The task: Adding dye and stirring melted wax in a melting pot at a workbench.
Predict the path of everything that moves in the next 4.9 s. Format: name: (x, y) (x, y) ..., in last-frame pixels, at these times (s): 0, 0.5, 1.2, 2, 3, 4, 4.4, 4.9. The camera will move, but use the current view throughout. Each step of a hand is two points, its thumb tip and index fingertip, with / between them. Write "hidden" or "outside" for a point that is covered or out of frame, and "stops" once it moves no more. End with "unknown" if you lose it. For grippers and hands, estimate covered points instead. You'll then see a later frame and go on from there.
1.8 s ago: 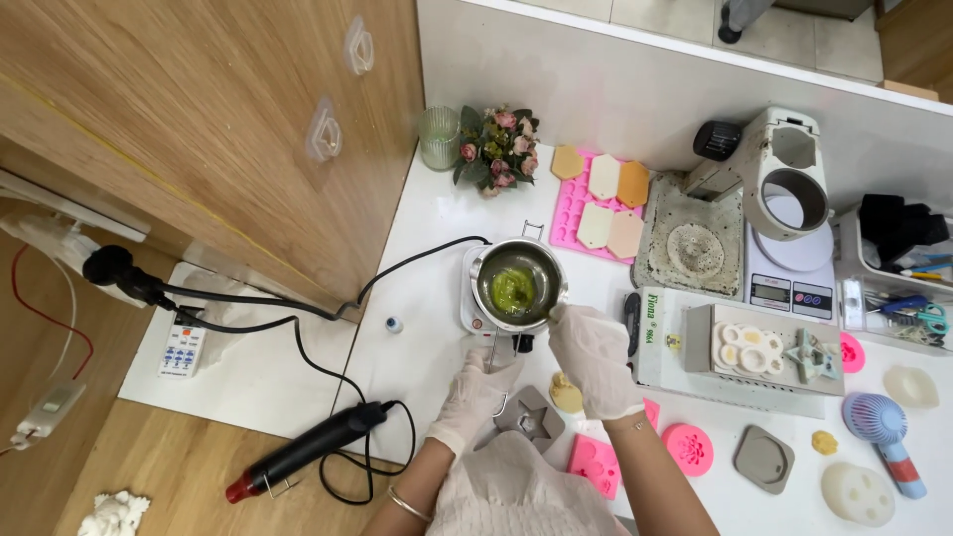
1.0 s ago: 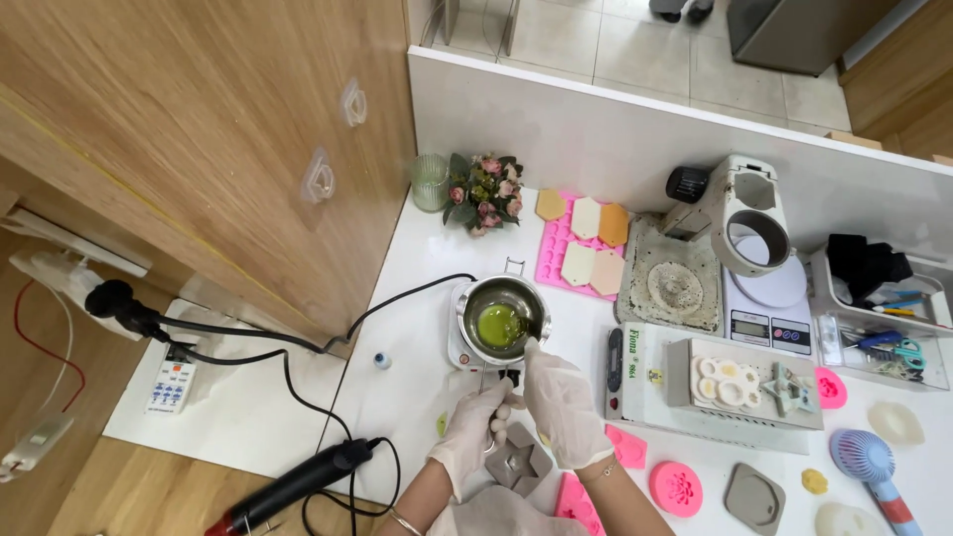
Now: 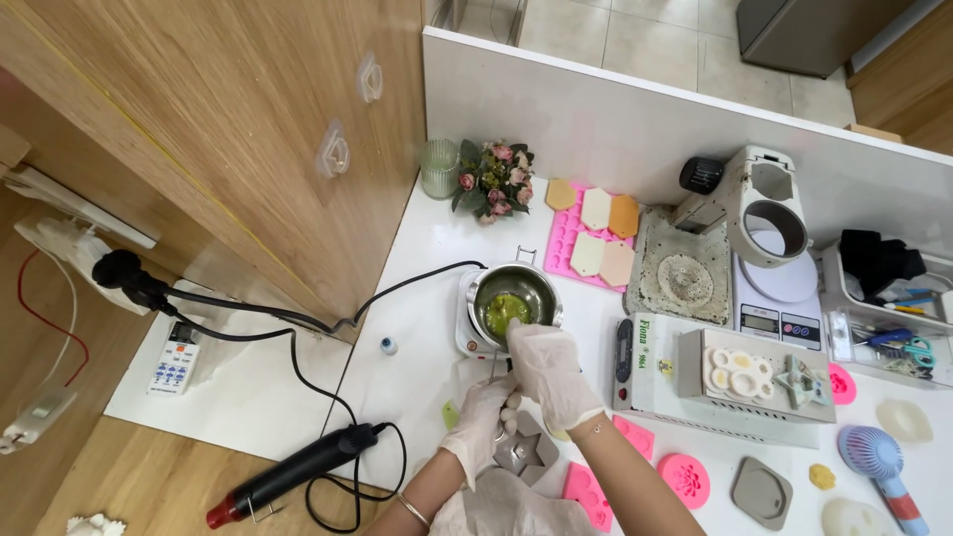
right hand: (526, 347)/(525, 340) (516, 365)/(521, 361) (522, 352)/(524, 342) (523, 365)/(525, 344) (519, 372)/(529, 359) (525, 338)/(526, 333) (518, 363)/(523, 348) (520, 346)/(525, 342)

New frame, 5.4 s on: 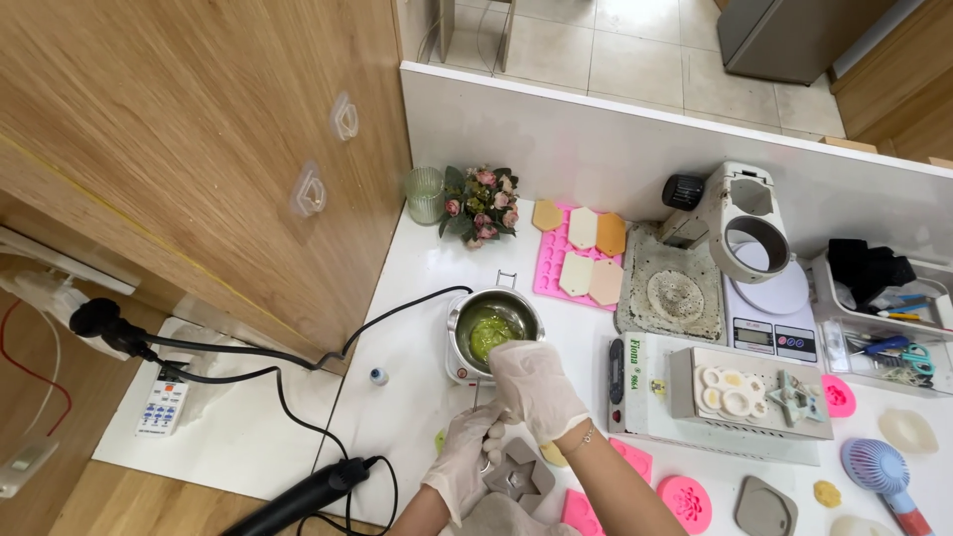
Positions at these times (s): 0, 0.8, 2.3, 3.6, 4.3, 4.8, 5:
right hand: (500, 368)/(502, 366) (502, 366)/(503, 364) (509, 385)/(509, 376) (508, 368)/(510, 370) (502, 359)/(503, 357) (493, 370)/(496, 363) (506, 386)/(512, 377)

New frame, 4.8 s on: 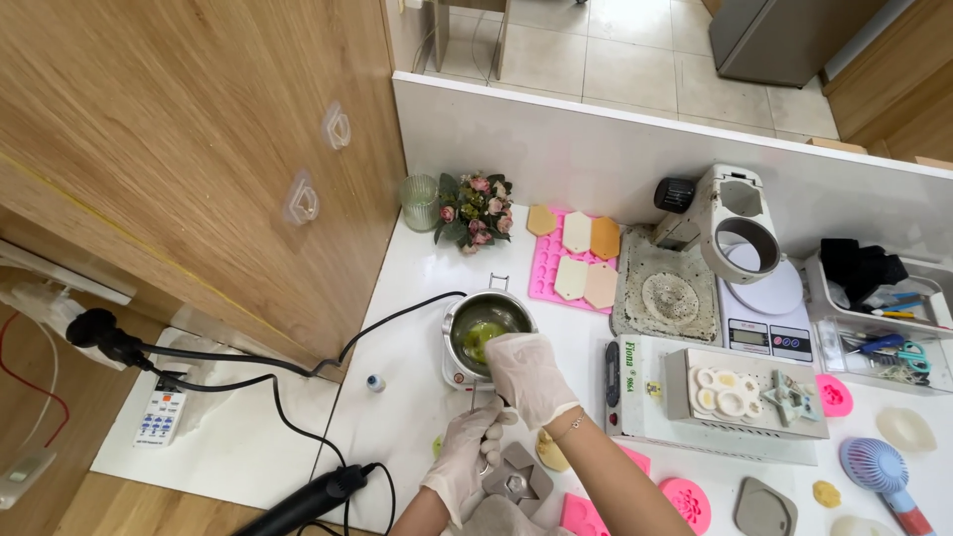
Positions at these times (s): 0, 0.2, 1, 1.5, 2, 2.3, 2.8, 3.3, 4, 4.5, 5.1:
metal stirring spoon: (485, 344) (485, 352) (497, 347) (513, 359) (482, 343) (477, 360) (488, 365) (489, 363) (486, 353) stops
right hand: (493, 374)/(496, 368) (506, 391)/(512, 381) (515, 366)/(519, 370) (520, 373)/(523, 361) (485, 360)/(482, 343) (483, 388)/(476, 368) (492, 398)/(484, 372) (493, 390)/(488, 369) (503, 386)/(485, 368) (498, 396)/(477, 373) (497, 389)/(480, 369)

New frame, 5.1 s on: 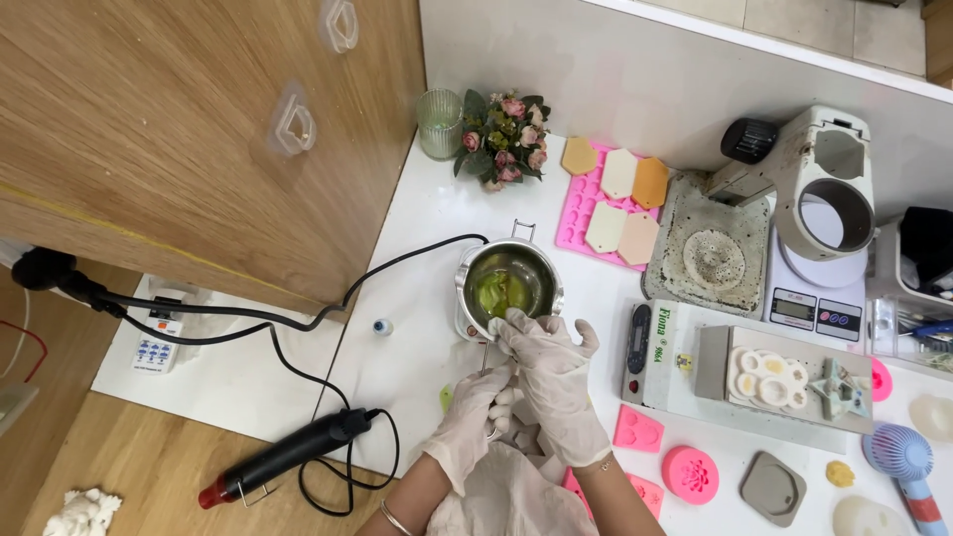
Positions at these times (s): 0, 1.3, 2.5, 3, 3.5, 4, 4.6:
metal stirring spoon: (500, 310) (493, 315) (533, 317) (518, 311) (526, 303) (536, 290) (533, 298)
right hand: (511, 352)/(494, 330) (516, 359)/(494, 335) (544, 330)/(545, 333) (539, 311)/(544, 308) (549, 298)/(554, 301) (558, 294)/(565, 301) (546, 296)/(560, 306)

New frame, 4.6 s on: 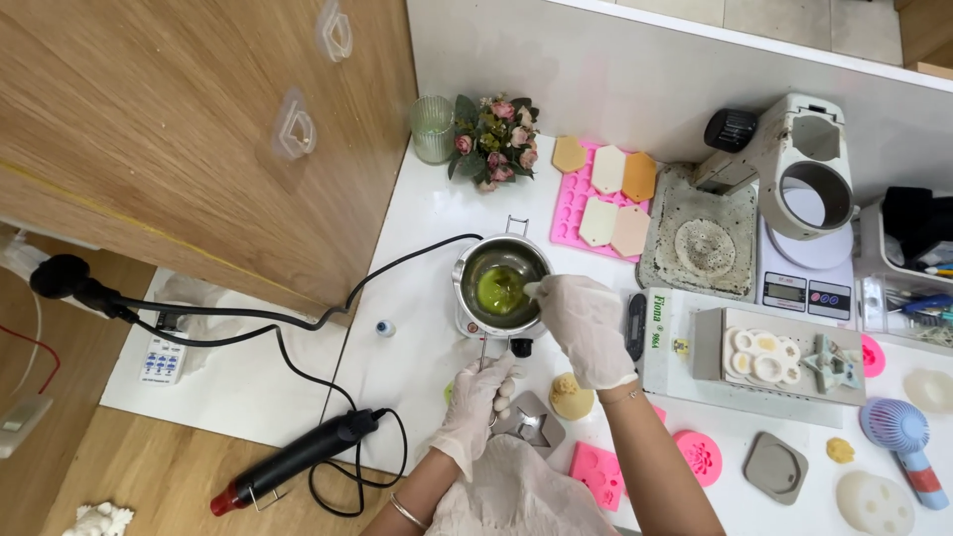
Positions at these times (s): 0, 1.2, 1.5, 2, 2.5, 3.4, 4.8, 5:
metal stirring spoon: (526, 289) (515, 306) (520, 309) (516, 284) (533, 275) (523, 272) (530, 275) (528, 296)

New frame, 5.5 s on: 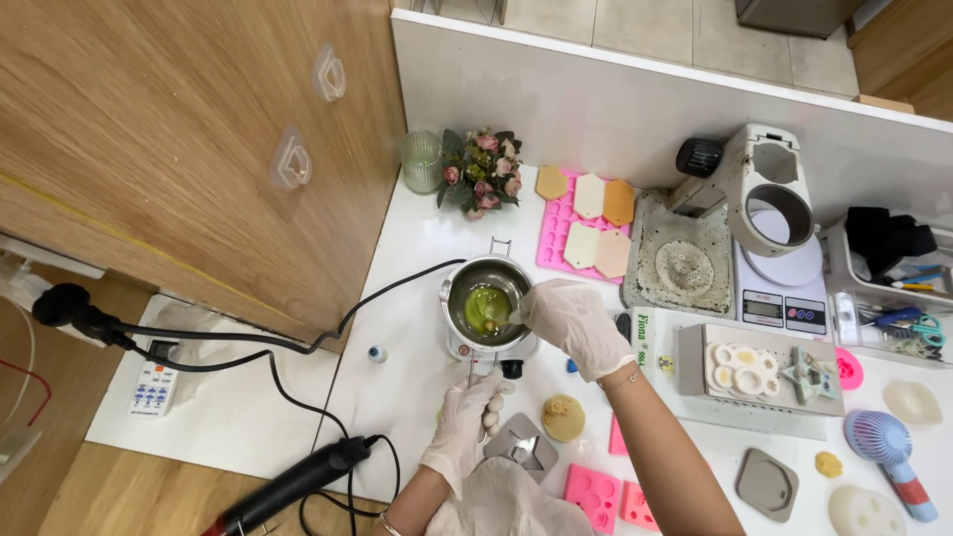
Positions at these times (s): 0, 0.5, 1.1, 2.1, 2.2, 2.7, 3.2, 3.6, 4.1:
metal stirring spoon: (509, 319) (510, 297) (514, 299) (505, 322) (520, 320) (508, 325) (501, 324) (518, 297) (508, 325)
right hand: (523, 309)/(533, 307) (526, 301)/(540, 303) (525, 297)/(543, 307) (505, 315)/(522, 316) (526, 324)/(539, 325) (511, 323)/(527, 317) (506, 318)/(522, 313) (520, 305)/(543, 309) (506, 322)/(525, 320)

